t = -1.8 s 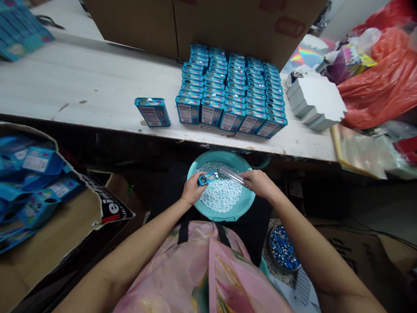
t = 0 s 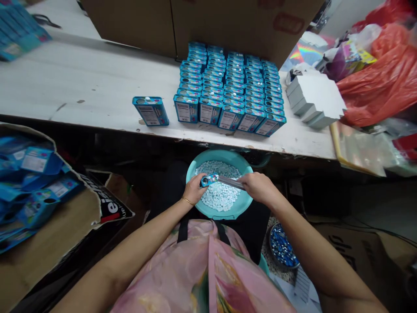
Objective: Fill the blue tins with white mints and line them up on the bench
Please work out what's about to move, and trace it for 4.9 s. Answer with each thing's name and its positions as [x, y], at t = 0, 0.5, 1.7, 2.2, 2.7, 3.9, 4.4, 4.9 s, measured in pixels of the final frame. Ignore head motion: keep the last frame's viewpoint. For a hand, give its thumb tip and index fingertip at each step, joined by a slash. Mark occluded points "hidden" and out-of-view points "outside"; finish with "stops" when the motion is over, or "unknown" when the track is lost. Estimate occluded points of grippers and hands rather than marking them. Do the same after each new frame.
blue mint tin: [210, 180] [204, 178] [154, 108] [154, 104] stops
blue mint tin: [38, 161] [38, 161] [38, 161] [28, 163] [30, 180] [176, 198] [184, 188] [193, 172]
narrow metal scoop: [231, 182] [233, 187] [198, 199] [198, 199] hidden hidden [216, 196] [226, 188]
left hand: [207, 186]/[208, 175] [200, 185]/[203, 173] [148, 109]/[133, 83] [33, 167]/[6, 158] outside [177, 203]/[178, 186] [185, 191]/[181, 180] [196, 179]/[191, 167]

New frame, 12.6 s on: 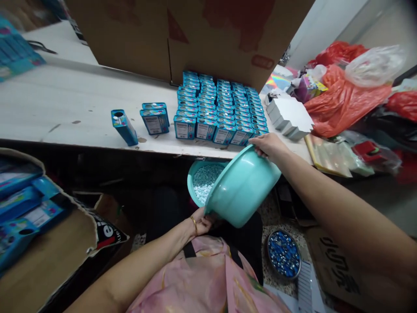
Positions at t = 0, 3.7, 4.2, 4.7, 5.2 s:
blue mint tin: [124, 127] [124, 127] [124, 127] [124, 136] [178, 194]
narrow metal scoop: [272, 150] [272, 150] [267, 152] [239, 184] [231, 189]
teal basin of mints: [205, 181] [219, 192] stops
teal plastic basin: [242, 186] [270, 273] stops
right hand: [247, 140]/[251, 145] [247, 195]/[246, 194] [271, 155]/[271, 155] [249, 193]/[246, 190] [239, 193]/[235, 193]

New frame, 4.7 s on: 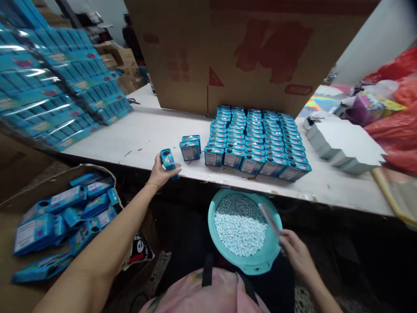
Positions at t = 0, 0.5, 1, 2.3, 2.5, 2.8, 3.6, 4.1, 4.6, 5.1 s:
blue mint tin: [169, 162] [205, 219] [214, 215] [224, 219] [222, 215] [223, 214] [233, 216] [231, 214] [226, 220] [215, 213]
narrow metal scoop: [270, 221] [260, 224] [241, 223] [245, 228] [246, 229] [252, 225] [253, 215] [263, 226] [253, 234] [246, 226]
left hand: [182, 171]/[168, 154] [215, 237]/[205, 207] [222, 233]/[214, 203] [232, 236]/[222, 205] [231, 231]/[219, 201] [232, 229]/[222, 199] [236, 230]/[233, 204] [236, 229]/[232, 203] [235, 232]/[224, 205] [225, 228]/[211, 201]
right hand: [283, 237]/[279, 232] [270, 231]/[265, 230] [254, 230]/[248, 226] [253, 234]/[248, 232] [255, 236]/[246, 231] [270, 237]/[257, 232] [269, 219]/[261, 217] [280, 235]/[271, 228] [271, 240]/[262, 235] [256, 233]/[250, 230]

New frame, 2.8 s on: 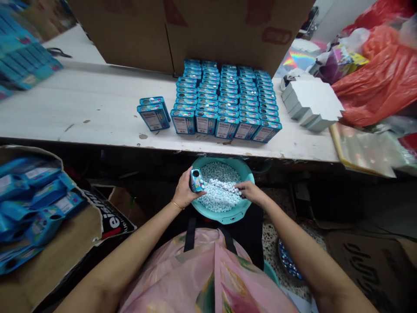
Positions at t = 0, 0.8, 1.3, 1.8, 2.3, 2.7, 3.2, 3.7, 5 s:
blue mint tin: [197, 181] [207, 182] [204, 180] [199, 186] [187, 181] [204, 184] [196, 183] [194, 166] [151, 119]
narrow metal scoop: [225, 187] [223, 177] [235, 186] [227, 194] [221, 189] [223, 181] [231, 185] [225, 195] [222, 198]
left hand: [205, 193]/[193, 167] [211, 193]/[206, 170] [209, 192]/[204, 169] [207, 195]/[193, 171] [198, 193]/[181, 170] [210, 196]/[199, 171] [203, 194]/[189, 170] [197, 179]/[184, 151] [155, 124]/[135, 108]
right hand: [240, 194]/[230, 191] [237, 178]/[231, 177] [249, 190]/[242, 186] [243, 196]/[235, 194] [230, 193]/[225, 191] [237, 183]/[229, 183] [244, 187]/[236, 185] [239, 196]/[232, 196] [231, 201]/[228, 198]

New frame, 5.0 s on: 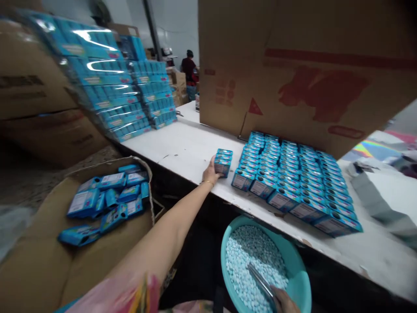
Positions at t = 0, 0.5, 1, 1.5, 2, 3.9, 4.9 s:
blue mint tin: [113, 217] [113, 217] [131, 212] [201, 288] [198, 259] [234, 232] [242, 240]
narrow metal scoop: [262, 283] [269, 279] [276, 275] [284, 271] [263, 267] [260, 270] [278, 259]
left hand: [225, 173]/[217, 158] [143, 195]/[129, 190] [131, 220]/[124, 209] [204, 307]/[214, 257] [206, 274]/[209, 252] [240, 242]/[234, 224] [243, 251]/[244, 236]

